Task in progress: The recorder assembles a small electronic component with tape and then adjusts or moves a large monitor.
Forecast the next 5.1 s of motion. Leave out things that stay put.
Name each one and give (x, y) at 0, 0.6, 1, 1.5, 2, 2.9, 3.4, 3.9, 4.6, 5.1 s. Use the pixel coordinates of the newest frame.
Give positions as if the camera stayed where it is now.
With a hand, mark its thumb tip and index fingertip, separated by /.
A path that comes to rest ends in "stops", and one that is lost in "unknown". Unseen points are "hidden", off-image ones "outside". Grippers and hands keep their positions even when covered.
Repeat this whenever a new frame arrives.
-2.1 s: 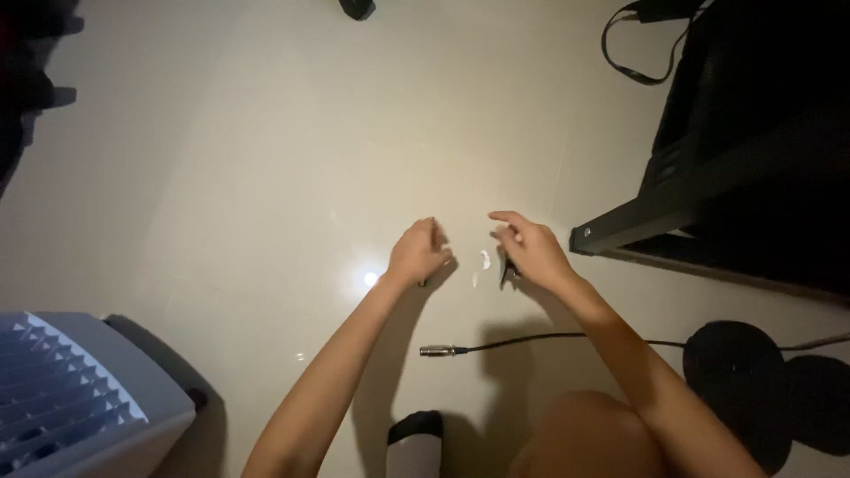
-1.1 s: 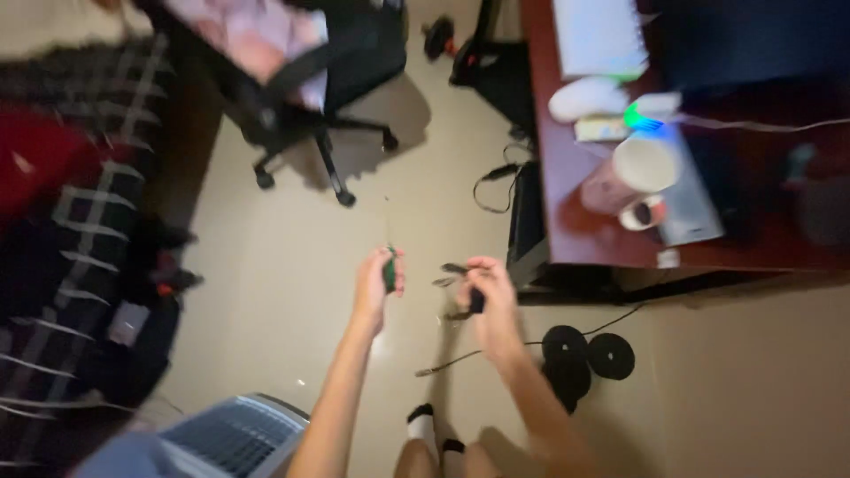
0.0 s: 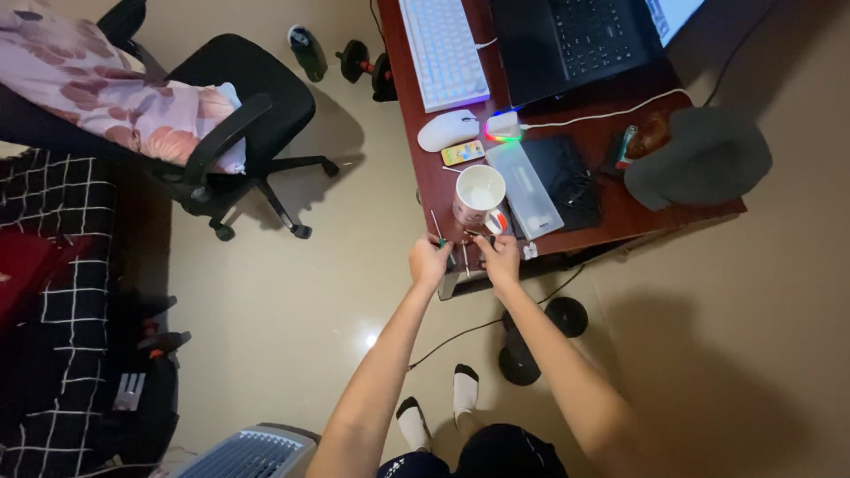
green-handled screwdriver: (442, 242) (445, 242) (411, 270) (446, 205) stops
black clamp with metal screw: (473, 248) (470, 244) (442, 273) (480, 203) stops
left hand: (450, 243)/(437, 243) (453, 244)/(438, 240) (424, 274)/(406, 269) (411, 303)/(404, 297) (422, 322)/(431, 323) (506, 271)/(511, 273) (482, 277)/(488, 276) (493, 268)/(499, 269) (500, 267)/(505, 268) (500, 266)/(506, 268)
right hand: (476, 237)/(491, 237) (477, 231)/(493, 233) (453, 261)/(469, 257) (456, 321)/(464, 318) (633, 438)/(636, 418) (712, 328)/(706, 317) (528, 262)/(525, 249) (521, 234)/(524, 226) (531, 232)/(529, 221) (534, 231)/(532, 220)

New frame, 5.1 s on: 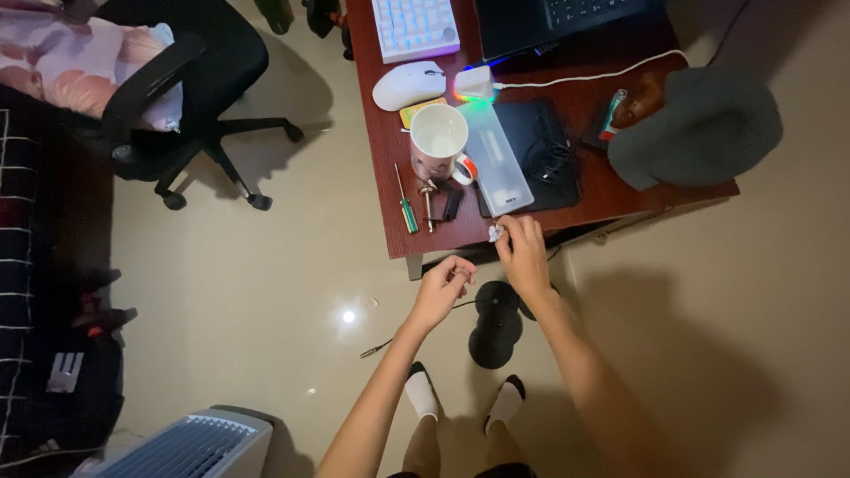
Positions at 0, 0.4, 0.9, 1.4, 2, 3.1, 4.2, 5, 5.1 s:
left hand: (466, 270)/(472, 273) (469, 260)/(476, 262) (469, 251)/(476, 252) (468, 252)/(476, 255) (468, 254)/(476, 255) (469, 257)/(479, 256) (476, 268)/(483, 267) (301, 337)/(311, 326) (251, 343)/(264, 333)
right hand: (503, 233)/(501, 221) (495, 234)/(496, 226) (508, 232)/(509, 229) (496, 228)/(502, 225) (511, 237)/(512, 231) (528, 277)/(535, 270) (641, 273)/(624, 299) (425, 262)/(429, 291) (363, 267)/(373, 295)

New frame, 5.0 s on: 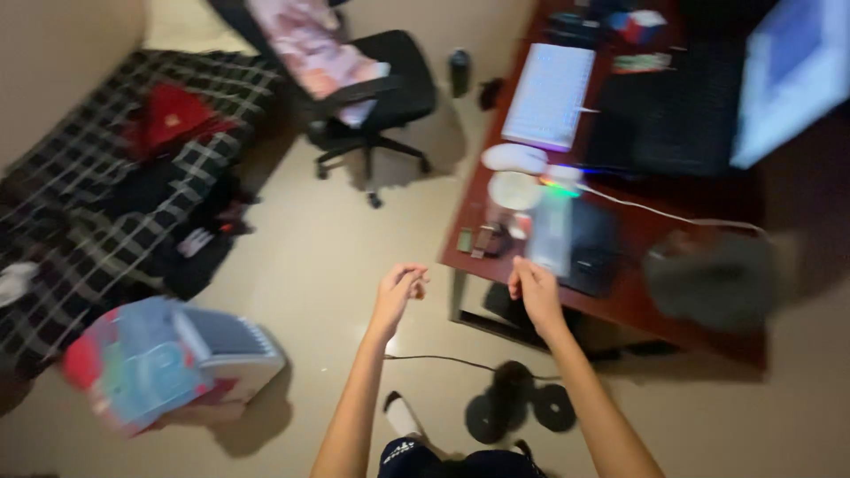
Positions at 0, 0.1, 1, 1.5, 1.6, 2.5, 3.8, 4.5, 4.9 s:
left hand: (415, 272)/(423, 271) (388, 257)/(397, 257) (302, 205)/(307, 201) (310, 175)/(316, 172) (306, 170)/(313, 167) (322, 152)/(328, 151) (318, 144)/(322, 145) (324, 170)/(328, 169) (319, 160)/(324, 160)
right hand: (518, 260)/(513, 284) (476, 242)/(473, 265) (362, 154)/(371, 172) (347, 138)/(354, 154) (345, 140)/(350, 155) (342, 145)/(339, 152) (339, 150)/(338, 148) (339, 151)/(336, 150) (348, 164)/(345, 164)

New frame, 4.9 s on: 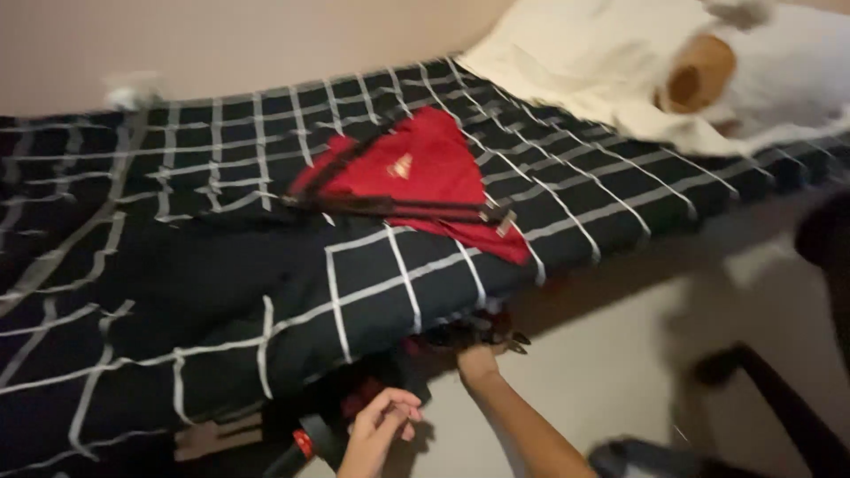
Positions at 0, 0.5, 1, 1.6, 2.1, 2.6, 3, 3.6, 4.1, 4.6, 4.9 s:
small basket of tools and odds and ends: (475, 332) (442, 378) (427, 424) (427, 407) stops
roll of green-backed tape: hidden hidden hidden hidden hidden hidden hidden hidden hidden (473, 394) (457, 411)
left hand: (403, 405)/(415, 405) (386, 413)/(399, 410) (402, 405)/(414, 402) (369, 400)/(381, 394) (363, 406)/(374, 399) (384, 402)/(394, 398) (392, 404)/(403, 397) (408, 413)/(419, 409) (406, 412)/(417, 407) (421, 397)/(428, 388) (464, 437)/(464, 391)
right hand: (459, 354)/(454, 346) (453, 411)/(450, 393) (485, 425)/(482, 408) (544, 379)/(535, 373) (529, 382)/(523, 376) (515, 387)/(506, 380) (463, 410)/(460, 399) (459, 407)/(461, 406) (468, 406)/(455, 391) (485, 386)/(483, 370) (470, 409)/(469, 397)

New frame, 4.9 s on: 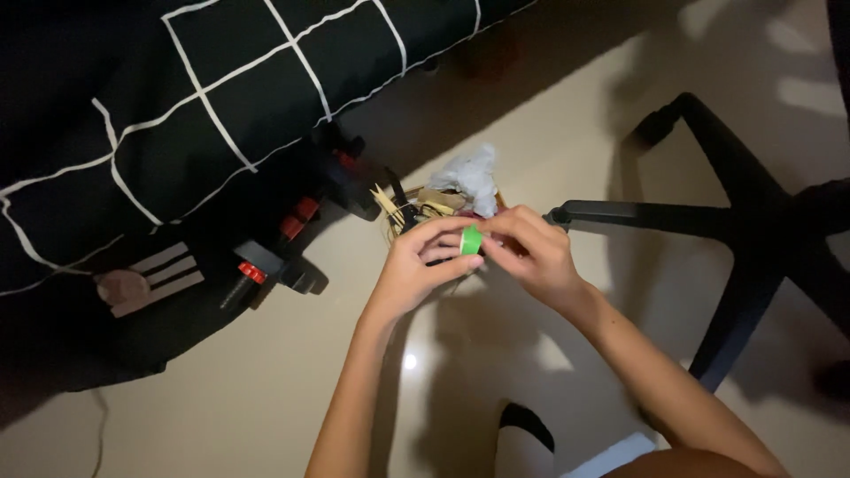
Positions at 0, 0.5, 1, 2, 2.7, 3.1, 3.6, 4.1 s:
roll of green-backed tape: (470, 242) (461, 250) (453, 245) (430, 248) (446, 255) (436, 246) hidden hidden
left hand: (477, 265)/(477, 224) (473, 267)/(462, 232) (470, 257)/(459, 233) (449, 246)/(445, 240) (460, 260)/(457, 243) (455, 247)/(446, 231) (449, 237)/(442, 229) (382, 222)/(385, 219)
right hand: (484, 240)/(485, 227) (479, 236)/(468, 239) (490, 230)/(487, 230) (494, 233)/(490, 228) (487, 263)/(486, 251) (475, 253)/(480, 241) (459, 238)/(463, 233) (472, 290)/(472, 283)

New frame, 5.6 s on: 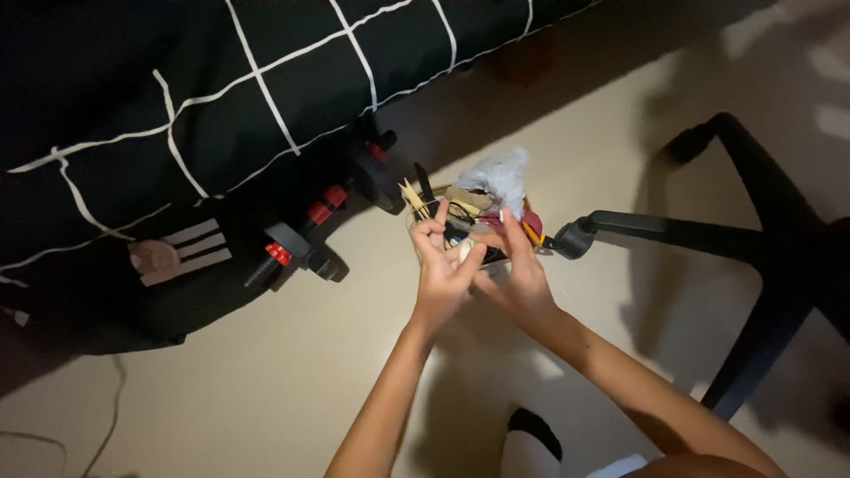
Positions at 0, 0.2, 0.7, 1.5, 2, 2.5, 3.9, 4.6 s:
small basket of tools and odds and ends: (474, 216) (474, 216) (474, 216) (467, 217) (446, 202) (428, 255) hidden hidden
roll of green-backed tape: (465, 251) (474, 244) (440, 249) (440, 249) hidden hidden hidden hidden
short strip of green tape: hidden hidden hidden (559, 265) (581, 306) (538, 316) hidden hidden
left hand: (477, 247)/(444, 223) (470, 250)/(440, 229) (390, 240)/(427, 235) (452, 274)/(458, 265) (422, 236)/(422, 232) (424, 316)/(449, 300) unknown
right hand: (471, 271)/(511, 210) (475, 259)/(509, 199) (467, 253)/(490, 196) (535, 299)/(562, 261) (545, 341)/(583, 305) (496, 377)/(549, 315) unknown

